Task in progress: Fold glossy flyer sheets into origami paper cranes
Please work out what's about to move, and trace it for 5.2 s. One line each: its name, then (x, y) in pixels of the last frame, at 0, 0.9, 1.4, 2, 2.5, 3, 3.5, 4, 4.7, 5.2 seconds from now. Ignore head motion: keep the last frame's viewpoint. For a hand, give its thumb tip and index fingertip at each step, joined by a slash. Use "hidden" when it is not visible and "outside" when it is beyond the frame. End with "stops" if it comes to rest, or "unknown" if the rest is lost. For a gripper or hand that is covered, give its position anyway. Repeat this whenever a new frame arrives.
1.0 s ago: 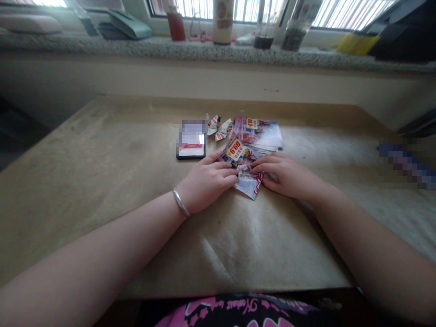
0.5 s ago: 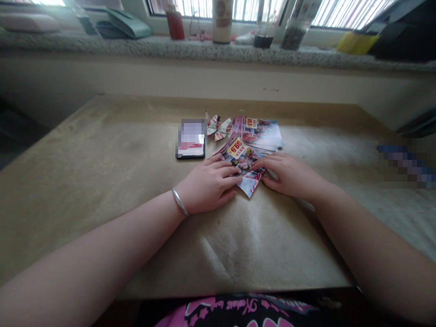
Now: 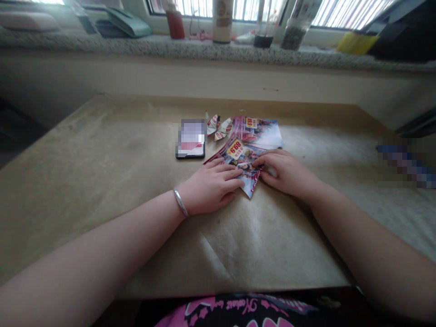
left hand: (235, 194)/(245, 186) (235, 193)/(247, 187) (236, 199)/(252, 189) (237, 200)/(250, 187) (237, 200)/(250, 187) (237, 199)/(249, 185) (241, 200)/(245, 150) (241, 196)/(242, 145) (233, 173)/(237, 137) (236, 174)/(242, 147)
right hand: (260, 173)/(254, 168) (258, 159)/(254, 154) (262, 155)/(258, 154) (259, 155)/(265, 154) (256, 160)/(265, 159) (255, 166)/(259, 162) (252, 170)/(254, 166) (252, 171)/(252, 166) (250, 173)/(249, 161) (250, 171)/(243, 166)

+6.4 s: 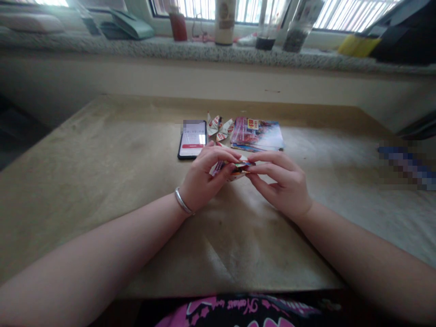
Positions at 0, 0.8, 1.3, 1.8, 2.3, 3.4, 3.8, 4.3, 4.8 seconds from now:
partly folded glossy flyer sheet: (236, 166) (234, 166) (238, 153) stops
left hand: (236, 166)/(237, 165) (244, 172)/(242, 165) (246, 177)/(244, 170) (240, 171)/(240, 169) stops
right hand: (251, 176)/(246, 175) (245, 175)/(245, 162) (253, 168)/(252, 170) (250, 170)/(250, 168) (251, 172)/(250, 173) stops

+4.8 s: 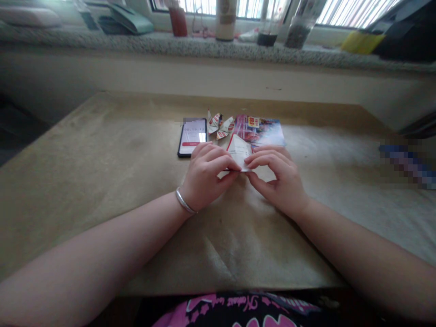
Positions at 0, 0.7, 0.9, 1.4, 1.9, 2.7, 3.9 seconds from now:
partly folded glossy flyer sheet: (239, 153) (240, 156) (240, 155) (243, 157) (245, 155) (245, 159) (244, 155)

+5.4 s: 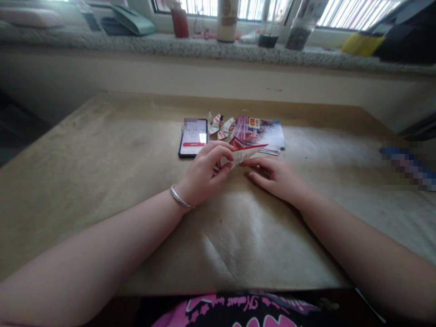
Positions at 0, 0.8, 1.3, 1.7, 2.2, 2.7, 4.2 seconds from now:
partly folded glossy flyer sheet: (240, 155) (246, 166) (244, 169) (243, 167) (243, 166) stops
left hand: (228, 165)/(233, 162) (242, 189)/(248, 169) (241, 188)/(240, 188) (242, 192)/(247, 192) (242, 192)/(245, 194) (243, 196)/(247, 196) (241, 194)/(248, 183)
right hand: (252, 174)/(245, 168) (262, 178)/(261, 181) (263, 180)/(260, 182) (258, 182)/(252, 183) (255, 180)/(251, 180) (254, 179)/(251, 178) (256, 164)/(255, 164)

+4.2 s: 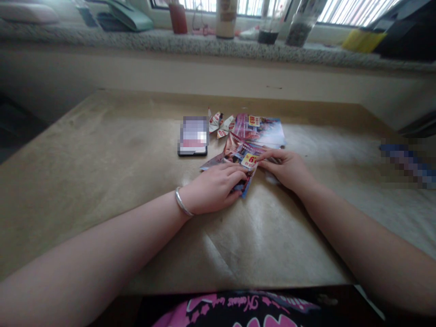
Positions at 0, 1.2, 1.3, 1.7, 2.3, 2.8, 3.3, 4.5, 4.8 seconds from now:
left hand: (241, 192)/(248, 181) (242, 194)/(246, 182) (242, 194)/(247, 182) (242, 194)/(247, 182) (242, 188)/(245, 182) (240, 188)/(249, 182) (239, 189)/(247, 171) (243, 199)/(250, 149) (242, 194)/(254, 149)
right hand: (256, 162)/(255, 162) (255, 167)/(253, 168) (255, 166)/(252, 167) (257, 159)/(253, 155) (255, 158)/(255, 155) (256, 156)/(263, 145) (253, 160)/(259, 158) (250, 165)/(255, 155) (250, 169)/(250, 158)

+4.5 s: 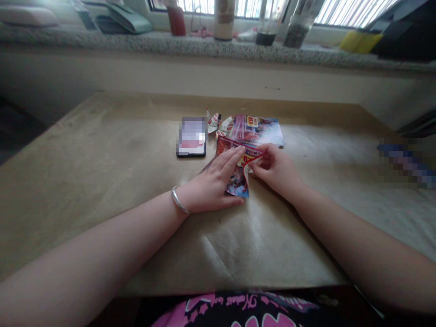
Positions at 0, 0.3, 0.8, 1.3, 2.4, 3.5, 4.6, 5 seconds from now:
partly folded glossy flyer sheet: (240, 167) (240, 169) (237, 168) (233, 165) (237, 165) (241, 165) (242, 158) (242, 157)
left hand: (241, 200)/(248, 151) (240, 195)/(251, 150) (238, 182)/(245, 141) (236, 169)/(242, 139) (234, 163)/(239, 161) (243, 171)/(243, 170) (241, 167)/(238, 166) (240, 167)/(238, 166)
right hand: (249, 166)/(253, 156) (248, 170)/(248, 159) (248, 169)/(248, 168) (243, 176)/(243, 167) (248, 171)/(253, 174) (249, 170)/(250, 173) (251, 168)/(250, 168) (251, 167)/(250, 171)

